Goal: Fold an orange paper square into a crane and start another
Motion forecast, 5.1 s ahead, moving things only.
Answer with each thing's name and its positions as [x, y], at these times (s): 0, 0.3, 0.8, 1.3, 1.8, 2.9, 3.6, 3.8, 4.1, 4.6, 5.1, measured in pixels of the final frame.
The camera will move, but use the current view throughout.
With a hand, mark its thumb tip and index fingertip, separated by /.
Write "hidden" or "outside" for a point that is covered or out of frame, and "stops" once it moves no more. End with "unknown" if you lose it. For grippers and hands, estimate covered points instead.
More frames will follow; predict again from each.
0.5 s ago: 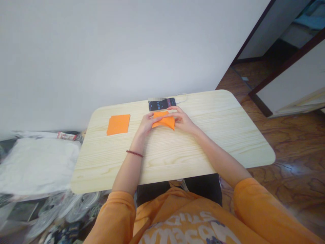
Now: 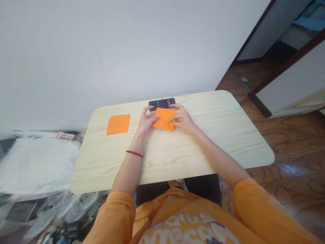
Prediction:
orange origami paper sheet: [165, 119] [164, 119] [168, 116] [169, 119] [168, 116] [169, 115] [170, 116] [170, 115] [170, 115] [170, 117] [168, 116]
left hand: [161, 117]/[154, 107] [162, 117]/[162, 111] [168, 122]/[168, 110] [169, 115]/[165, 110] [166, 113]/[163, 110] [166, 112]/[164, 113] [165, 112]/[165, 112] [165, 112]/[164, 112] [165, 112]/[164, 112] [166, 112]/[165, 113] [163, 111]/[162, 112]
right hand: [171, 122]/[169, 122] [170, 125]/[168, 123] [171, 116]/[175, 118] [170, 117]/[177, 118] [169, 120]/[170, 111] [170, 119]/[170, 113] [170, 119]/[171, 112] [170, 119]/[171, 112] [170, 117]/[172, 111] [172, 114]/[176, 113] [175, 111]/[181, 113]

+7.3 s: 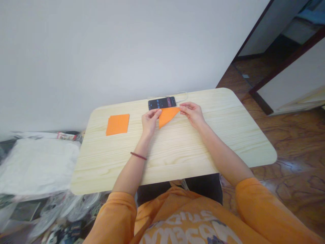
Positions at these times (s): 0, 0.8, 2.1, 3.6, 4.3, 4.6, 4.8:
orange origami paper sheet: [167, 115] [167, 115] [167, 113] [164, 112] [159, 109] [157, 108] [156, 106]
left hand: [162, 110]/[161, 110] [162, 110]/[161, 110] [161, 110]/[160, 112] [157, 109]/[157, 111] [151, 109]/[152, 111] [149, 110]/[150, 111] [149, 110]/[150, 112]
right hand: [179, 107]/[181, 105] [180, 104]/[184, 110] [171, 110]/[172, 117] [162, 118]/[166, 124] [163, 119]/[165, 125] [162, 121]/[165, 125] [166, 117]/[168, 123]

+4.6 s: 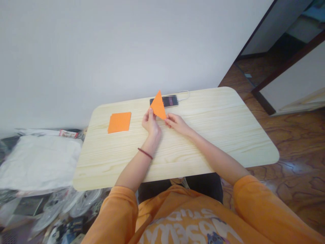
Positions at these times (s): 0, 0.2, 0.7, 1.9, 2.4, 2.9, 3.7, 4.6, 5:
orange origami paper sheet: [158, 106] [157, 105] [173, 109] [160, 113] [171, 116] [171, 117] [174, 116] [167, 108] [168, 110]
left hand: [151, 108]/[152, 110] [151, 108]/[151, 110] [167, 111]/[165, 112] [157, 107]/[156, 107] [167, 113]/[166, 112] [165, 115]/[165, 116] [171, 123]/[169, 115] [162, 111]/[163, 114] [164, 112]/[164, 111]
right hand: [164, 119]/[166, 123] [167, 116]/[170, 121] [177, 107]/[178, 111] [173, 109]/[175, 112] [174, 109]/[175, 110] [174, 110]/[176, 110] [177, 109]/[177, 111] [176, 110]/[175, 102] [173, 115]/[172, 112]

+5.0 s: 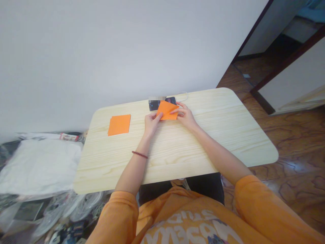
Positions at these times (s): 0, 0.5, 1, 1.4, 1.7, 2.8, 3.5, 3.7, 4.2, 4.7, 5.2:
left hand: [163, 113]/[163, 112] [162, 117]/[166, 112] [167, 126]/[171, 112] [166, 122]/[169, 113] [164, 117]/[166, 116] [159, 122]/[168, 118] [162, 120]/[167, 118] [162, 120]/[166, 118] [163, 120]/[167, 117] [164, 120]/[167, 115] [165, 118]/[166, 107]

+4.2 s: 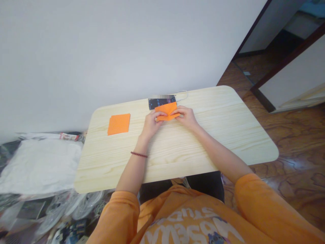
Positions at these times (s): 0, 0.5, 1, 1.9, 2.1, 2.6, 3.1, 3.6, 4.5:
left hand: [163, 119]/[167, 116] [164, 119]/[166, 114] [165, 117]/[165, 106] [168, 114]/[166, 107] [167, 114]/[165, 108] [169, 117]/[168, 109] [168, 118]/[165, 115] [167, 115]/[164, 112] [168, 113]/[165, 111]
right hand: [175, 116]/[170, 116] [173, 116]/[169, 116] [171, 117]/[170, 116] [169, 115]/[169, 113] [170, 113]/[170, 114] [170, 115]/[173, 116] [171, 113]/[172, 115] [171, 115]/[173, 112] [173, 110]/[172, 108]

